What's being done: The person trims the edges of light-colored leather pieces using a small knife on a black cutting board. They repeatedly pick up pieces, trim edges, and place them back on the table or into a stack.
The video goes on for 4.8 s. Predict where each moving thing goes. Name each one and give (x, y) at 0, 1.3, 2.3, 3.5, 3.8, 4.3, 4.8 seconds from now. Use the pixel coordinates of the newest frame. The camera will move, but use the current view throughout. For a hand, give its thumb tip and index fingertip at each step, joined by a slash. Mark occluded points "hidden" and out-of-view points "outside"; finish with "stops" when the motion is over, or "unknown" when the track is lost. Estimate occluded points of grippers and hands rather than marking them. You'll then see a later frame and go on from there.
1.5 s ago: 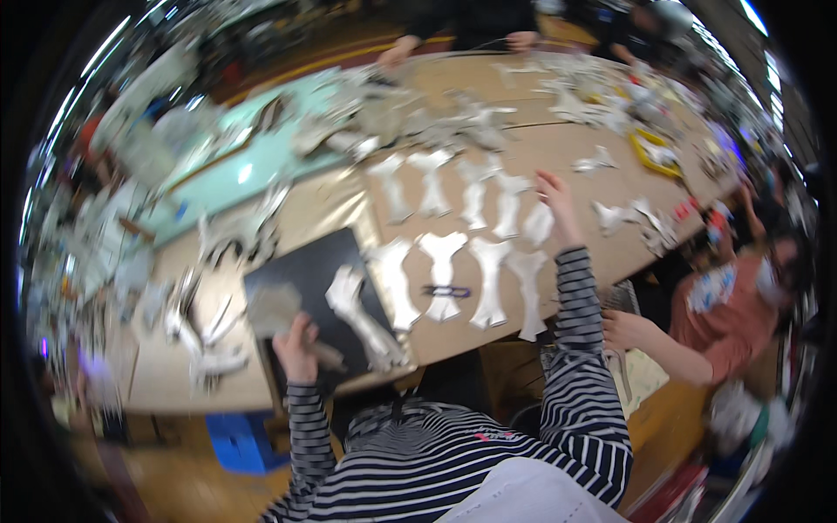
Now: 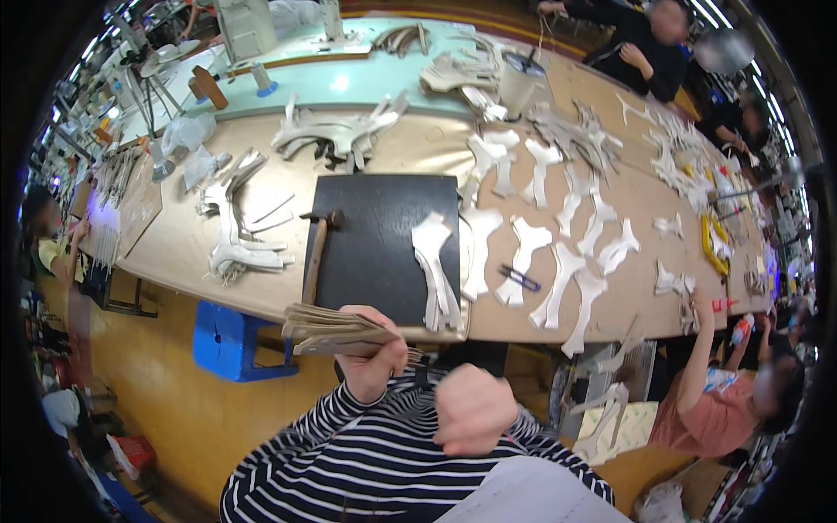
stack of beige leather pieces: (343, 332) (330, 451) (324, 283) (330, 276) (328, 270) stops
Y-shaped cream leather piece: (481, 160) (487, 155) (415, 97) hidden hidden hidden hidden
pile of curved cream leather pieces: (455, 75) (455, 75) (455, 75) (455, 75) (455, 75) (439, 81) (438, 78)
left hand: (407, 341)/(383, 314) (340, 477)/(375, 479) (348, 291)/(345, 276) (352, 278)/(349, 265) (352, 274)/(346, 261) (348, 279)/(341, 268) (346, 280)/(340, 267)
right hand: (441, 447)/(441, 433) (492, 169)/(501, 169) (464, 141)/(458, 121) (437, 202)/(428, 182) (453, 196)/(460, 158) (456, 102)/(464, 72) (439, 103)/(464, 75)

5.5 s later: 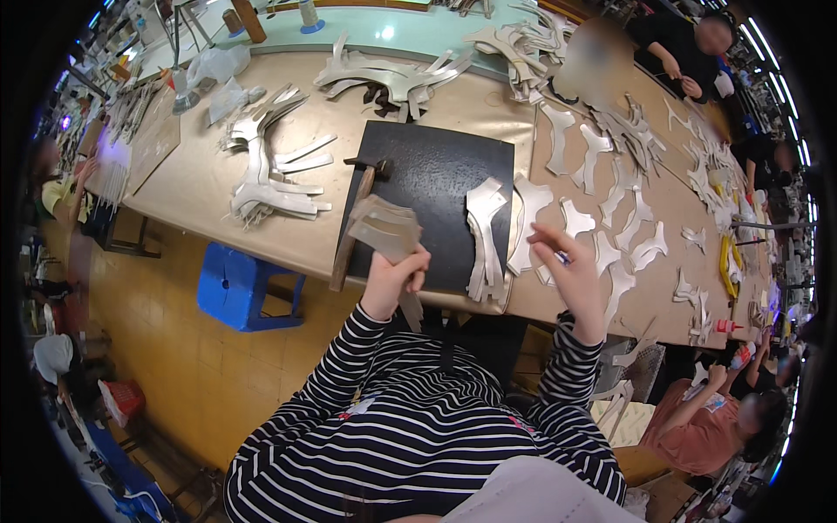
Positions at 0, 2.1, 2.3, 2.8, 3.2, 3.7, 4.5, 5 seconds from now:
stack of beige leather pieces: (388, 233) (430, 263) (433, 267) (435, 259) (435, 262) (441, 261) (431, 268) (401, 239)
left hand: (423, 257)/(420, 232) (460, 291)/(446, 247) (460, 290)/(449, 245) (463, 298)/(462, 266) (462, 305)/(462, 279) (463, 301)/(466, 274) (445, 294)/(456, 269) (415, 253)/(419, 243)
right hand: (536, 246)/(533, 226) (459, 303)/(451, 291) (467, 289)/(462, 273) (455, 295)/(446, 277) (453, 301)/(446, 277) (457, 298)/(454, 275) (462, 269)/(460, 260) (463, 269)/(466, 256)

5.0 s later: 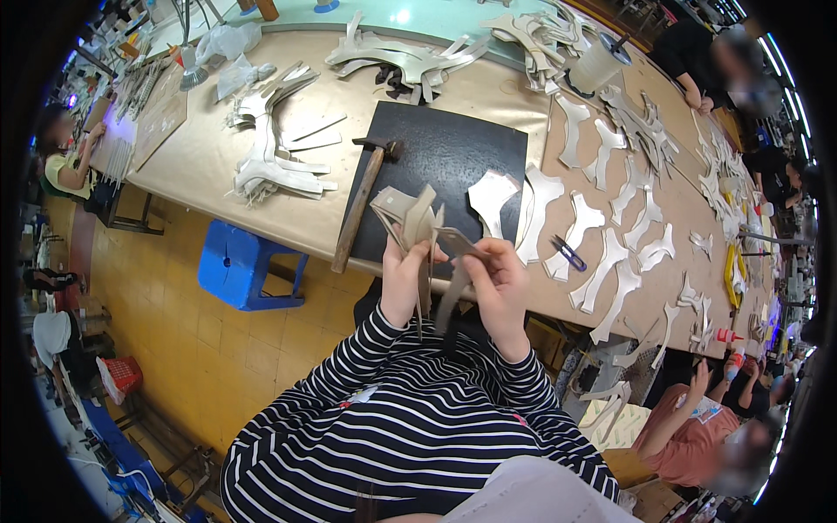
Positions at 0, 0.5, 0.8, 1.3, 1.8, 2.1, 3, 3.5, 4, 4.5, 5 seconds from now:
stack of beige leather pieces: (408, 222) (421, 210) (409, 221) (383, 219) (401, 209) (410, 219) (380, 183) (379, 179) (370, 180) (361, 185) (348, 192)
slim beige leather piece: (456, 255) (440, 229) (470, 207) (474, 195) (466, 221) (474, 238) (650, 195) (617, 169) (626, 167) (682, 223) (695, 230)
Y-shaped white leather piece: (626, 188) (626, 188) (626, 188) (626, 188) (626, 188) (626, 188) (626, 188) (615, 175) (625, 177) (682, 227) (694, 234)
left hand: (421, 238)/(426, 227) (433, 225)/(447, 216) (427, 228)/(430, 219) (414, 241)/(409, 222) (458, 239)/(443, 216) (473, 247)/(457, 220) (408, 193)/(395, 182) (410, 192)/(395, 179) (398, 190)/(379, 173) (385, 191)/(370, 181) (369, 193)/(358, 186)
right hand: (471, 257)/(474, 244) (449, 224)/(449, 214) (479, 203)/(479, 189) (479, 196)/(479, 187) (490, 241)/(496, 215) (491, 263)/(542, 213) (640, 195)/(637, 197) (611, 178)/(611, 182) (623, 172)/(624, 174) (681, 231)/(688, 227) (720, 228)/(730, 227)

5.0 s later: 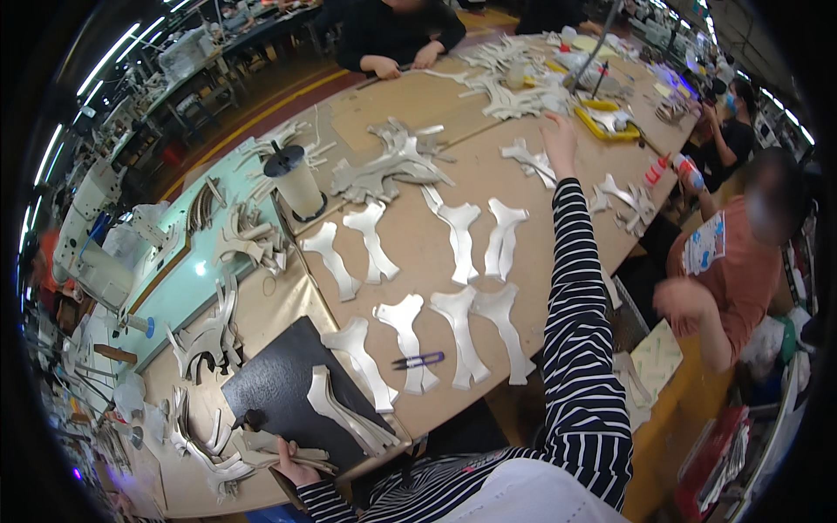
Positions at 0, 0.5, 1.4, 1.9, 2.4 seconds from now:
stack of beige leather pieces: (268, 451) (258, 445) (239, 409) (248, 415) (248, 418)
left hand: (279, 441)/(270, 441) (270, 433)/(270, 440) (263, 410)/(253, 408) (269, 414)/(258, 410) (269, 417)/(259, 413)
right hand: (538, 128)/(545, 114) (462, 342)/(459, 326) (593, 371)/(604, 379) (586, 375)/(598, 379) (624, 388)/(638, 372)

